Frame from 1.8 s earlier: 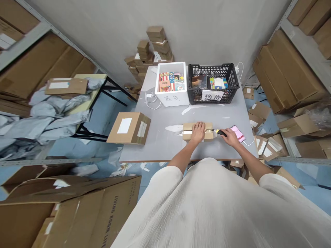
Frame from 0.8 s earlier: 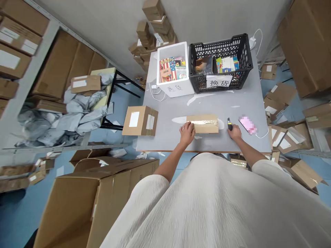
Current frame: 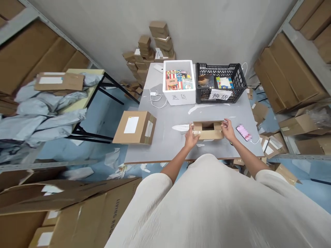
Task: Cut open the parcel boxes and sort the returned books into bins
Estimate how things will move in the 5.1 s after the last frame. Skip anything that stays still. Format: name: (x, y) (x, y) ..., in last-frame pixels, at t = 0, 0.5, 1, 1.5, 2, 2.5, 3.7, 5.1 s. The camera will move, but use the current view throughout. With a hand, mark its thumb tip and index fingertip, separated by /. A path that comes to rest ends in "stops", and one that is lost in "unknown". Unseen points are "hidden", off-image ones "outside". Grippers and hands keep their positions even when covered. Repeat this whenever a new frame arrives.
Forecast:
small yellow and green book: hidden hidden hidden (206, 134) (206, 134) hidden hidden (224, 128)
translucent plastic wrapper: hidden hidden hidden (208, 134) (208, 134) hidden hidden (228, 128)
left hand: (199, 135)/(192, 123) (198, 134)/(198, 133) (201, 145)/(208, 136) (197, 143)/(196, 130) (199, 144)/(197, 125) (201, 145)/(197, 123) (199, 145)/(197, 123) (195, 145)/(195, 125)
right hand: (222, 125)/(223, 118) (216, 122)/(216, 119) (213, 132)/(212, 121) (226, 128)/(225, 118) (226, 127)/(224, 120) (206, 135)/(204, 135) (209, 135)/(209, 136) (228, 130)/(230, 130)

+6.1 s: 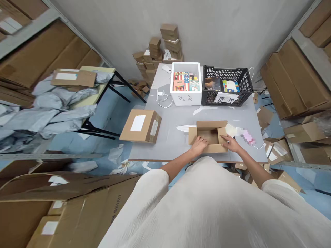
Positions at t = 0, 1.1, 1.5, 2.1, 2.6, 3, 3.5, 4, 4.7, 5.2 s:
small narrow cardboard box: (210, 136) (186, 116) (175, 116) stops
small yellow and green book: (231, 130) (231, 130) (231, 130) (228, 130) (226, 130) (225, 130) (225, 127) (231, 129) stops
translucent plastic wrapper: (234, 131) (234, 131) (234, 131) (232, 130) (230, 130) (229, 130) (227, 128) (209, 119) (176, 115) (175, 115)
left hand: (205, 147)/(207, 146) (182, 129)/(185, 127) (179, 128)/(182, 122) (206, 131)/(211, 128) (218, 138)/(221, 134) (221, 138)/(223, 135) (227, 127)/(228, 119) (207, 118)/(209, 117) (175, 121)/(177, 116) (175, 122)/(178, 116)
right hand: (222, 144)/(220, 136) (197, 127)/(196, 119) (200, 130)/(199, 126) (227, 134)/(226, 130) (232, 131)/(235, 127) (234, 130)/(232, 131) (230, 122)/(230, 123) (210, 120)/(207, 115) (183, 119)/(180, 118) (184, 119)/(180, 116)

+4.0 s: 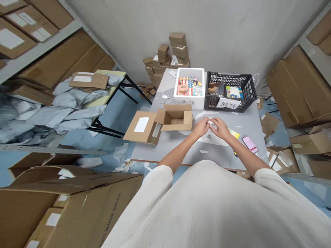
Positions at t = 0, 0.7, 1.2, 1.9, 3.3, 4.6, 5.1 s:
small yellow and green book: (234, 135) (234, 135) (234, 135) (232, 135) (221, 136) (214, 132) (214, 134)
translucent plastic wrapper: (210, 124) (178, 119) stops
left hand: (208, 123)/(210, 123) (177, 125)/(178, 120) (177, 126)/(180, 120) (214, 133)/(219, 130) (217, 136)/(218, 137) (216, 133)/(215, 135) (213, 131)/(212, 133)
right hand: (211, 126)/(208, 120) (184, 123)/(181, 122) (185, 123)/(182, 120) (226, 137)/(225, 134) (224, 136)/(225, 133) (215, 140)/(213, 138) (218, 139)/(219, 138)

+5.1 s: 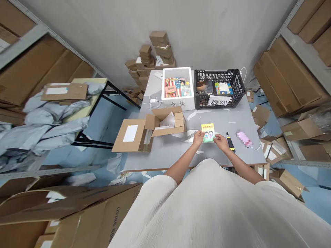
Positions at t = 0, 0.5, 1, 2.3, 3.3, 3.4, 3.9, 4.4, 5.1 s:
small narrow cardboard box: (168, 122) (168, 122) (168, 122) (176, 123) (182, 127) (182, 127) (167, 124) (126, 137) (138, 158)
small yellow and green book: (208, 133) (199, 121) (181, 108) (171, 92) stops
left hand: (206, 130)/(205, 133) (195, 127)/(194, 124) (178, 115)/(177, 113) (155, 126)/(157, 126) (164, 143)/(163, 138) (163, 144)/(160, 138) (135, 156)/(127, 149) (66, 188)/(48, 186) (90, 179)/(83, 172)
right hand: (212, 137)/(214, 137) (202, 126)/(205, 126) (184, 112)/(187, 112) (182, 122)/(183, 121) (190, 128)/(190, 126) (190, 129)/(190, 126) (169, 132)/(169, 126) (86, 152)/(94, 144) (108, 145)/(117, 140)

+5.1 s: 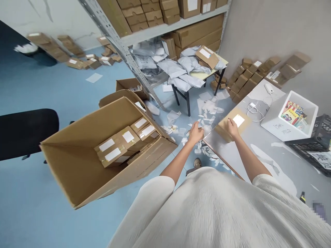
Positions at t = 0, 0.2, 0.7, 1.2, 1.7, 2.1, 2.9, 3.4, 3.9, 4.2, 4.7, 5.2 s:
sealed cardboard box with white labels: (234, 124) (234, 124) (232, 124) (246, 128) (275, 154) (281, 167) (278, 166) (278, 164) (279, 162) (278, 168) (277, 169) (282, 167)
left hand: (202, 129)/(200, 121) (207, 130)/(206, 122) (222, 127)/(221, 120) (233, 132)/(234, 126) (261, 156)/(261, 150) (266, 166)/(268, 161) (265, 166)/(260, 157) (273, 174)/(261, 162) unknown
right hand: (227, 119)/(226, 118) (230, 122)/(229, 121) (236, 135)/(238, 133) (248, 138)/(250, 137) (280, 168)/(280, 165) (284, 183)/(283, 179) (288, 173)/(291, 168) (290, 165)/(291, 161) (296, 177)/(299, 173) (290, 183)/(294, 180) (291, 181)/(301, 175) (302, 180)/(296, 179)

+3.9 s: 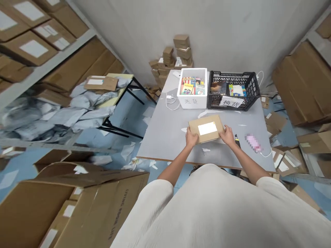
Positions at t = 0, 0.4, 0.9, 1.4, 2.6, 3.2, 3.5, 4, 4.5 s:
sealed cardboard box with white labels: (206, 129) (208, 134) (208, 135) (210, 131) (210, 129) (211, 133) (211, 133) (213, 128) (213, 132)
right hand: (220, 133)/(223, 126) (220, 139)/(225, 134) (219, 137)/(226, 127) (225, 131)/(225, 132) (227, 128)/(228, 126) (223, 135)/(227, 130) (222, 135)/(227, 128) (229, 131)/(229, 127) (227, 134)/(227, 133)

